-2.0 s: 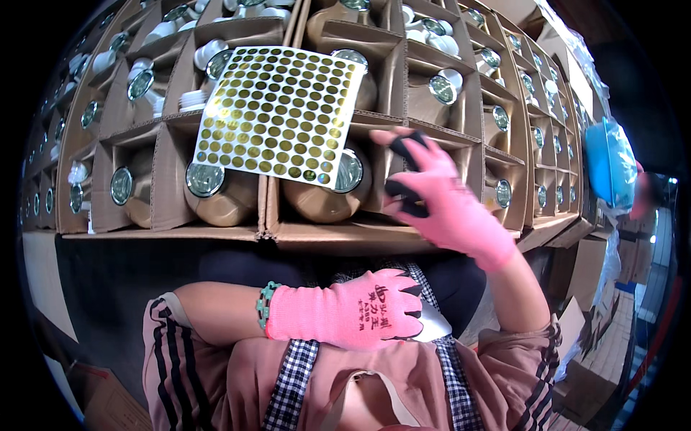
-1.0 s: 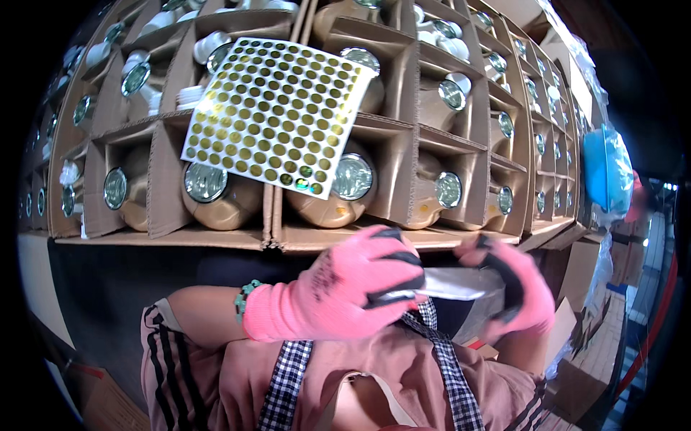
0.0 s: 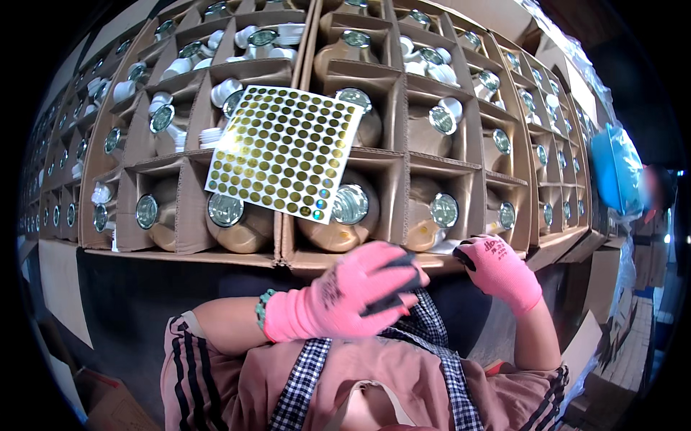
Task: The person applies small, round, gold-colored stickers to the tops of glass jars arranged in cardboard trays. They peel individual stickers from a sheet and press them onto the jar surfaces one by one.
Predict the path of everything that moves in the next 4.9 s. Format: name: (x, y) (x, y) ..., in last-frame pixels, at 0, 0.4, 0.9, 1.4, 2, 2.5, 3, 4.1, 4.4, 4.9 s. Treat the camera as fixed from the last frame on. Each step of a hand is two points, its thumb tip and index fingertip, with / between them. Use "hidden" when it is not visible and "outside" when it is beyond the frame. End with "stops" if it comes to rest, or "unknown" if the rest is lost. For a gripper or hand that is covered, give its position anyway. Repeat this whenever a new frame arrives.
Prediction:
sheet of round gold stickers: (284, 151) (284, 151) (319, 165) (396, 275) (424, 285) (428, 266) (430, 267) (405, 283) stops
empty white sticker backing sheet: (446, 248) (462, 247) stops
left hand: (401, 307)/(411, 278) (424, 391)/(434, 387) (377, 348)/(390, 350) (348, 247)/(348, 192) (372, 275)/(384, 246) (347, 257)/(357, 243) (346, 243)/(345, 233) (358, 282)/(373, 272) (366, 290)/(374, 281) (372, 292)/(377, 278)
right hand: (470, 263)/(466, 250) (374, 174)/(397, 176) (411, 178)/(414, 163) (459, 279)/(461, 253) (462, 298)/(451, 270) (473, 287)/(490, 249) (481, 285)/(497, 254) (418, 303)/(426, 277) (410, 299)/(416, 279) (409, 300)/(417, 281)

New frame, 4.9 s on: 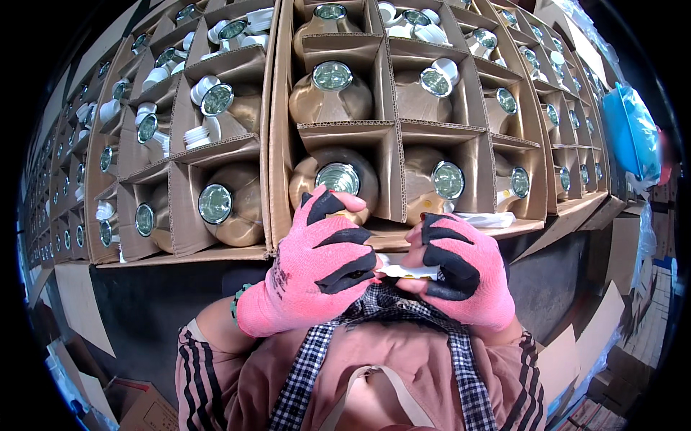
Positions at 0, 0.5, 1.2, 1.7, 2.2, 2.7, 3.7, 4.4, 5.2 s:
sheet of round gold stickers: (399, 272) (396, 267) (407, 251) (424, 248) (423, 246) (412, 254) (408, 250) (412, 248) (408, 302)
left hand: (368, 279)/(370, 265) (361, 275)/(372, 264) (368, 273)/(368, 214) (357, 254)/(360, 237) (353, 256)/(354, 239) (363, 267)/(359, 241) (355, 262)/(350, 241) (359, 254)/(353, 238) (380, 304)/(375, 286)
right hand: (410, 286)/(416, 266) (418, 279)/(420, 262) (450, 266)/(455, 246) (485, 259)/(482, 233) (506, 243)/(507, 227) (459, 263)/(470, 250) (477, 241)/(488, 228) (478, 245)/(495, 240) (332, 111)/(322, 96)

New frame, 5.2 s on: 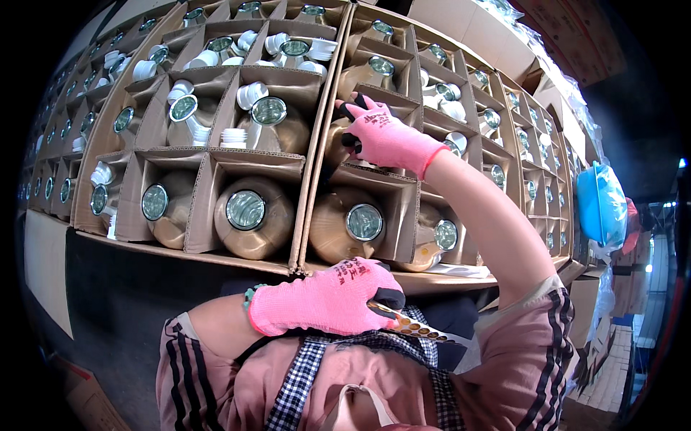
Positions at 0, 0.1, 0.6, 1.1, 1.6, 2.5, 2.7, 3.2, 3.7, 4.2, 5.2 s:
sheet of round gold stickers: (412, 325) (413, 325) (424, 282) (421, 274) (417, 276) (416, 287) (413, 279) (424, 271) (420, 271) (420, 266) (419, 282)
left hand: (388, 326)/(384, 311) (391, 325)/(386, 310) (387, 289)/(384, 272) (386, 274)/(380, 261) (390, 279)/(384, 266) (386, 290)/(381, 277) (388, 283)/(385, 266) (382, 263)/(376, 259) (377, 258)/(375, 251) (376, 254)/(375, 242) (390, 268)/(387, 259)
right hand: (359, 155)/(352, 139) (361, 152)/(353, 137) (469, 244)/(476, 205) (481, 278)/(483, 263) (500, 246)/(509, 237) (466, 167)/(475, 145) (448, 282)/(460, 254) (473, 274)/(485, 249) (482, 268)/(488, 260) (478, 267)/(480, 252) (476, 179)/(479, 175)

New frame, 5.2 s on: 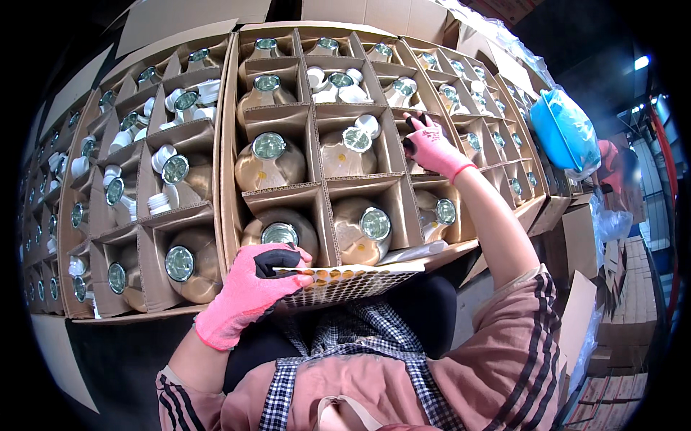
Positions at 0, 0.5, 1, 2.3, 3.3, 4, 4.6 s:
sheet of round gold stickers: (348, 284) (343, 278) (319, 276) (350, 272) (346, 271) (333, 262) (322, 256)
left hand: (309, 280)/(308, 271) (301, 277)/(300, 267) (285, 274)/(284, 273) (316, 277)/(310, 265) (320, 272)/(312, 262) (303, 256)/(298, 248) (285, 246)/(286, 238)
right hand: (408, 153)/(411, 147) (414, 140)/(416, 126) (383, 261)/(378, 241) (392, 97)/(395, 88) (367, 85)/(391, 84) (374, 107)/(378, 109) (371, 216)/(363, 207)

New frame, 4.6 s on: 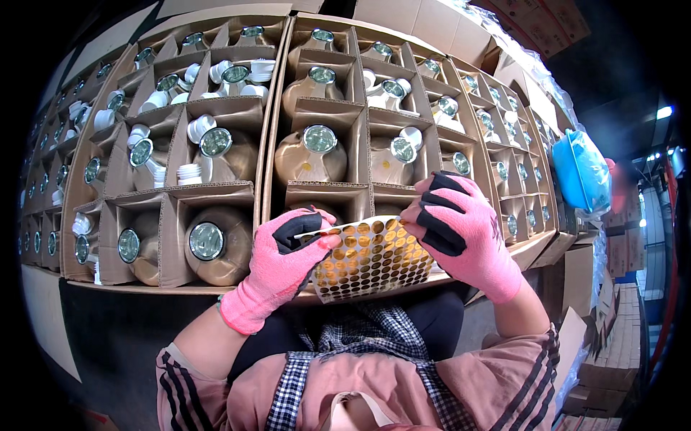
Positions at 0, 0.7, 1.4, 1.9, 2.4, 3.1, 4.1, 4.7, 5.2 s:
sheet of round gold stickers: (369, 259) (375, 258) (374, 261) (376, 260) (366, 263) (352, 264) (373, 265) (372, 266) (368, 261)
left hand: (332, 242)/(333, 234) (339, 239)/(335, 231) (343, 248)/(339, 239) (343, 241)/(341, 236) (335, 244)/(332, 235) (333, 242)/(330, 232) (353, 244)/(348, 233) (362, 245)/(356, 231) (331, 249)/(330, 231)
right hand: (421, 228)/(418, 218) (417, 114)/(419, 107) (392, 107)/(389, 98) (400, 90)/(399, 77) (412, 257)/(415, 211) (403, 247)/(399, 237) (318, 96)/(317, 84) (316, 82)/(312, 64) (313, 198)/(321, 132)

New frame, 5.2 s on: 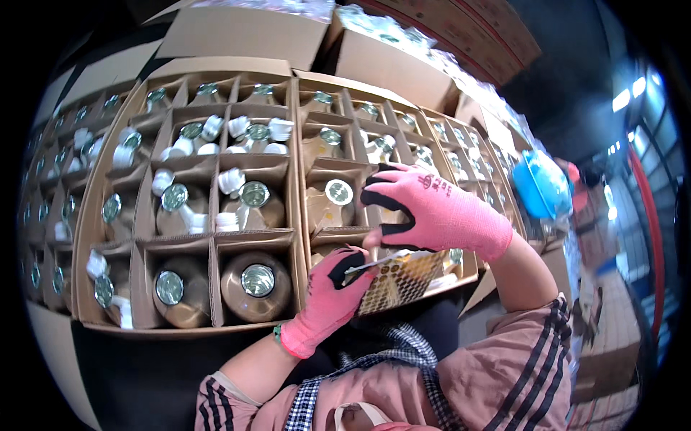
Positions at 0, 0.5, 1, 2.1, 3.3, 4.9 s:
sheet of round gold stickers: (399, 279) (391, 288) (417, 283) (449, 239) (446, 261) (441, 266)
left hand: (371, 275)/(368, 262) (364, 286)/(358, 259) (394, 275)/(388, 258) (428, 217)/(412, 212) (435, 262)/(435, 258) (427, 256)/(419, 253)
right hand: (376, 236)/(373, 192) (428, 276)/(428, 260) (439, 274)/(436, 255) (471, 222)/(462, 222) (457, 266)/(465, 247) (415, 125)/(417, 122)

